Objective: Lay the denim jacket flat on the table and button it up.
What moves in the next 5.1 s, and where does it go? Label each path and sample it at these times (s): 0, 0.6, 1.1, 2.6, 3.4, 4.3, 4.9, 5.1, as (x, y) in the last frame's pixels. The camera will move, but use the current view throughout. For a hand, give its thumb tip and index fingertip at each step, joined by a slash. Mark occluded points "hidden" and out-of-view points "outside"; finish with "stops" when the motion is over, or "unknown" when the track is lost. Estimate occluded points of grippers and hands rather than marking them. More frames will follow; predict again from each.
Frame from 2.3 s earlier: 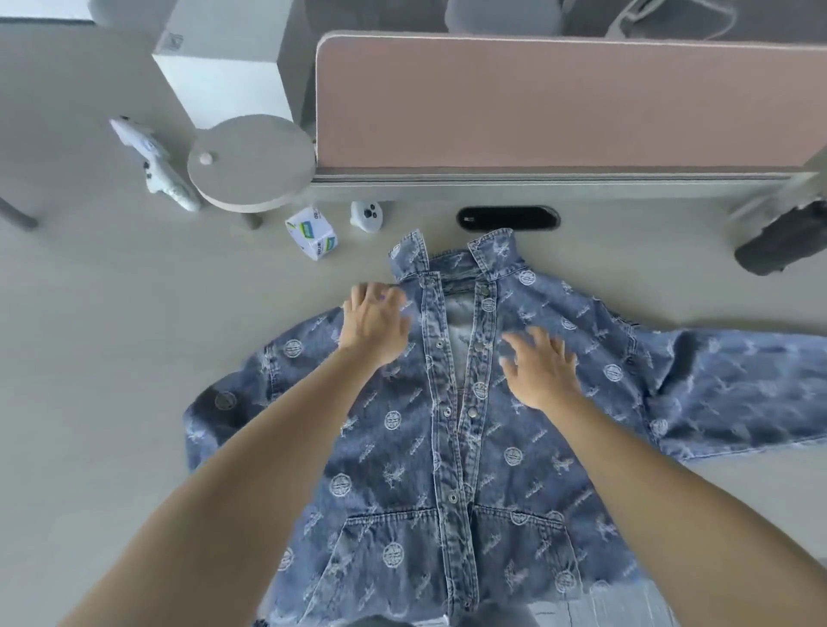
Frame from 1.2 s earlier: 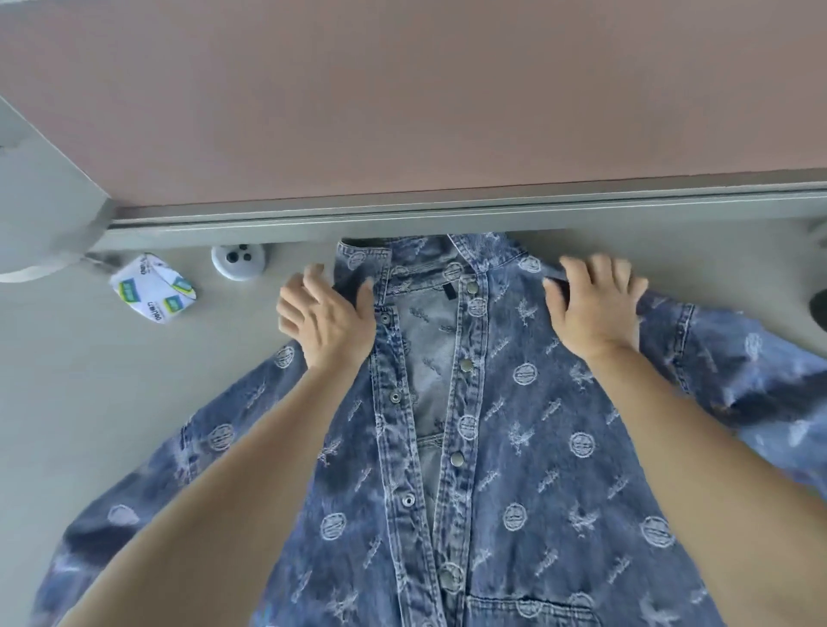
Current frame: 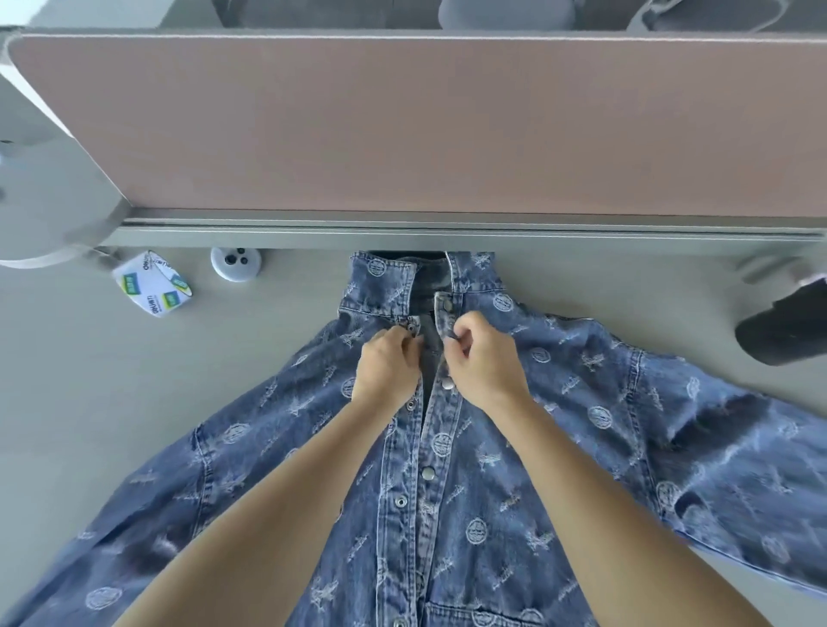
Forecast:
blue patterned denim jacket: (420, 478) (413, 497) (403, 513) outside outside (446, 616) (439, 624) (430, 592)
left hand: (411, 333)/(407, 351) (406, 397)/(390, 349) (404, 424)/(380, 384) outside outside outside outside outside
right hand: (452, 335)/(458, 340) (413, 387)/(426, 355) (429, 403)/(436, 361) outside outside outside outside outside

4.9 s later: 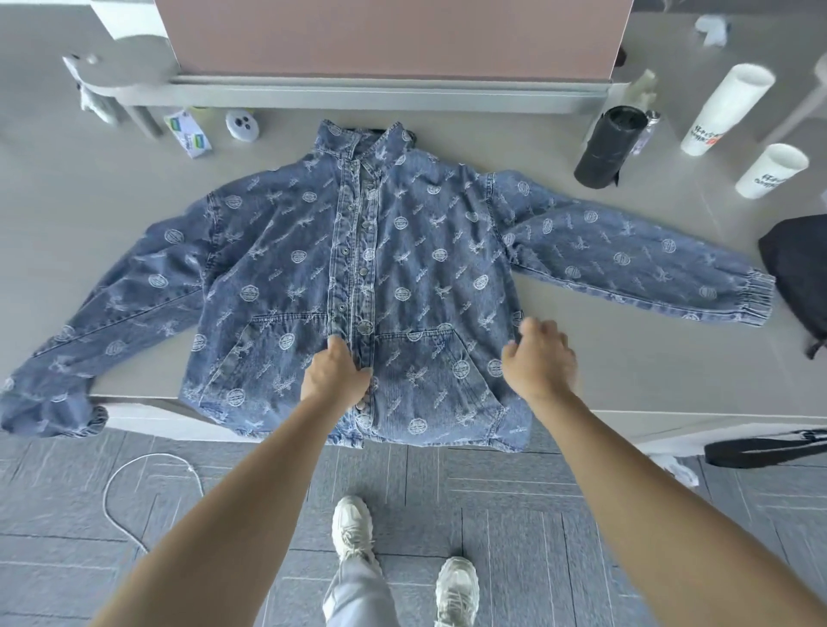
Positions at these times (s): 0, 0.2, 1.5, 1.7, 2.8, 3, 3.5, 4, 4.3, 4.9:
blue patterned denim jacket: (355, 282) (354, 282) (365, 274) (364, 272) (364, 261) (367, 287) (373, 288) (375, 282) (374, 280) (371, 275)
left hand: (361, 369)/(346, 366) (355, 363)/(347, 372) (378, 189)/(362, 195) (378, 189)/(352, 187) (365, 178)/(356, 190) (373, 200)/(365, 213) (390, 197)/(380, 202) (393, 195)/(381, 210) (385, 182)/(381, 194) (368, 170)/(345, 160)
right hand: (516, 341)/(523, 334) (470, 366)/(474, 339) (399, 166)/(372, 135) (393, 157)/(386, 151) (402, 190)/(414, 167) (413, 213)/(426, 188) (441, 194)/(451, 193) (449, 176)/(456, 168) (433, 163)/(440, 174) (404, 170)/(414, 165)

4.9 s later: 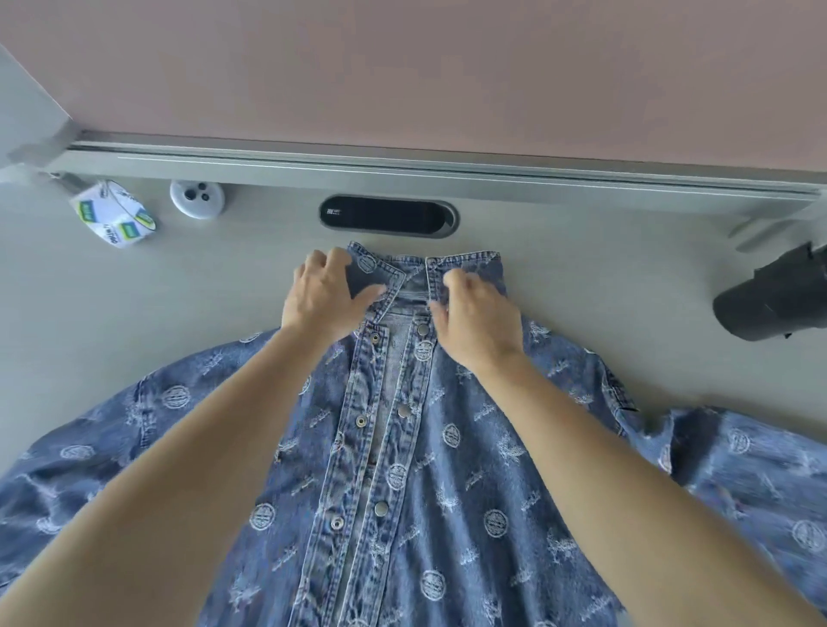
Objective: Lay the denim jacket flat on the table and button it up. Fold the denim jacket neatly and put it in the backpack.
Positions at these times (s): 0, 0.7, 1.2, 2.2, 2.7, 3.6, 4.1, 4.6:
blue patterned denim jacket: (375, 491) (373, 475) (376, 478) (368, 465) (369, 460) (375, 439) (363, 458) (295, 513)
left hand: (380, 289)/(346, 264) (391, 246)/(372, 256) (372, 285)/(349, 252) (341, 253)/(310, 234) (367, 306)/(365, 267) (386, 295)/(380, 252) (156, 481)/(106, 421) outside
right hand: (437, 298)/(453, 288) (438, 291)/(456, 304) (448, 288)/(455, 311) (434, 281)/(446, 272) (403, 285)/(424, 241) (405, 278)/(426, 237) (207, 434)/(206, 395) (127, 515)/(166, 426)

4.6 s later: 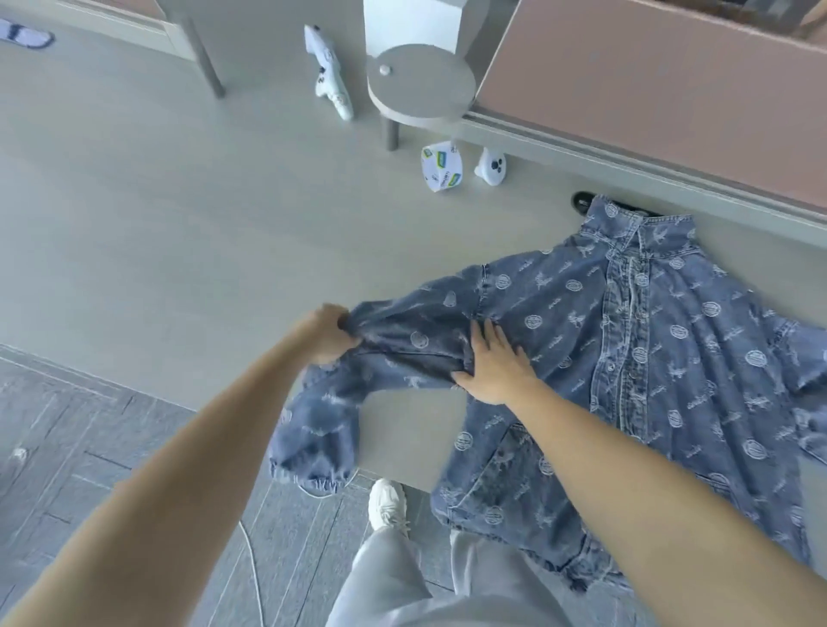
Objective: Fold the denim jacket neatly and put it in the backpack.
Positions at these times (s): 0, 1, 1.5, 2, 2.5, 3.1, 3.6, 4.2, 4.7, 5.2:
blue patterned denim jacket: (620, 381) (608, 383) (554, 382) (576, 384) (579, 385) (579, 400) (582, 417) (580, 435) (579, 404) (578, 406)
left hand: (356, 341)/(348, 342) (243, 413)/(248, 392) (186, 232)/(202, 215) (390, 366)/(385, 340) (406, 401)/(399, 381) (430, 518)/(415, 517) (401, 556)/(399, 539) outside/(401, 571) (422, 505)/(408, 496) (408, 524)/(405, 524)
right hand: (452, 373)/(476, 320) (409, 394)/(426, 344) (384, 392)/(398, 349) (436, 399)/(453, 414) (459, 423)/(456, 424) (459, 422)/(460, 420) (466, 417)/(461, 398) (444, 445)/(395, 458) (429, 438)/(418, 459) (421, 451)/(409, 426)

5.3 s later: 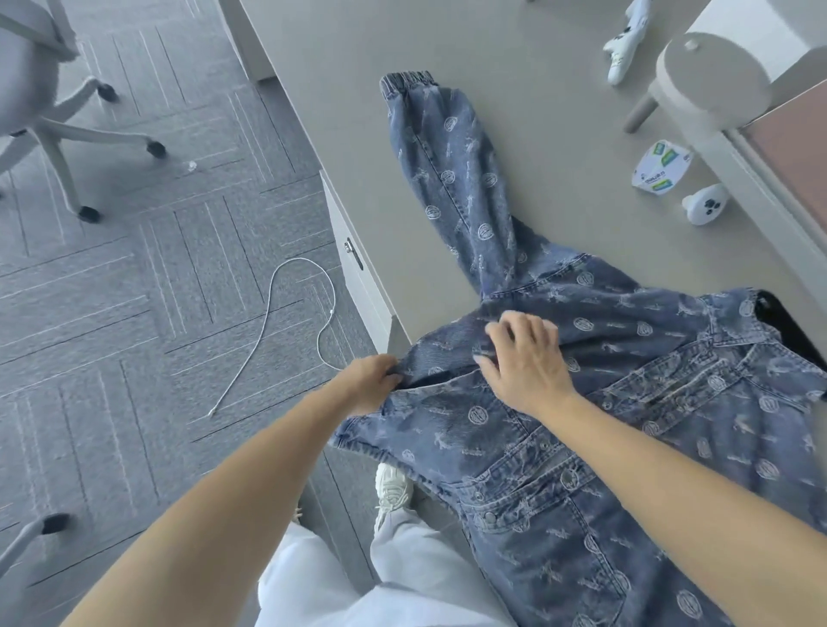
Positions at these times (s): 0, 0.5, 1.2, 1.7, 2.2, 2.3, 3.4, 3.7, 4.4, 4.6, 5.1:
blue patterned denim jacket: (607, 420) (612, 436) (621, 445) (642, 457) (638, 433) (639, 419) (631, 352) (655, 311) (671, 401) (676, 444) (673, 490)
left hand: (396, 376)/(391, 380) (382, 379)/(394, 380) (420, 356)/(432, 345) (506, 325)/(496, 289) (520, 168)/(473, 189) (530, 143)/(501, 170) (506, 3)/outside outside (674, 215)/(695, 199) (690, 257)/(711, 251) (620, 397)/(619, 402)
right hand: (482, 357)/(498, 334) (501, 445)/(528, 409) (586, 428)/(620, 444) (661, 459)/(646, 470) (547, 336)/(570, 316) (546, 318)/(566, 307) (555, 218)/(572, 241) outside/(580, 21) outside outside outside

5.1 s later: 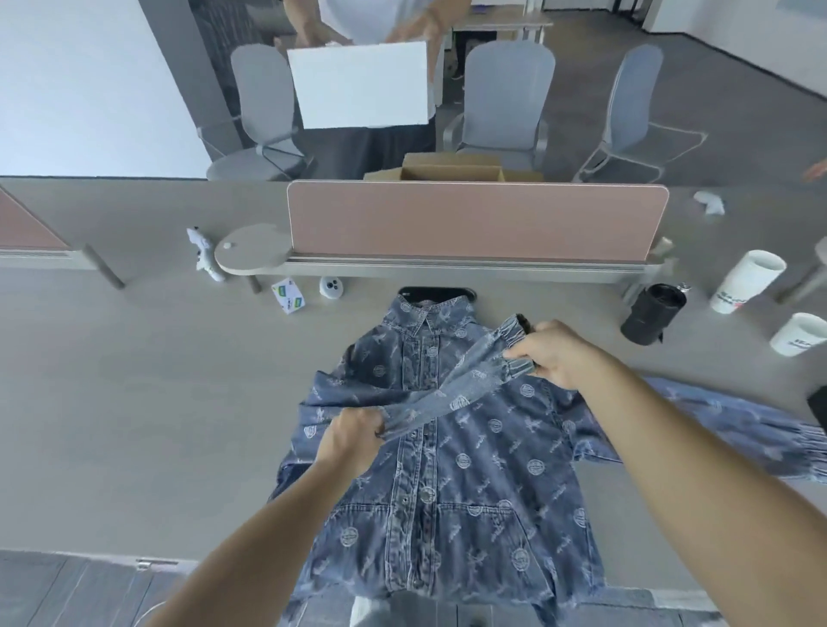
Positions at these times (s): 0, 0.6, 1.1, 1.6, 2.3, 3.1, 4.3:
blue patterned denim jacket: (426, 446) (419, 441) (416, 435) (412, 432) (417, 422) (419, 424) (390, 406)
left hand: (368, 434)/(371, 437) (351, 404)/(357, 368) (320, 425)/(319, 391) (301, 376)/(311, 368) (343, 354)/(329, 333) (303, 428)/(312, 411) (286, 424)/(288, 424)
right hand: (506, 362)/(515, 348) (555, 402)/(548, 396) (581, 421)/(583, 400) (533, 390)/(541, 396) (533, 375)/(551, 384) (534, 426)/(499, 397) (301, 332)/(321, 335)

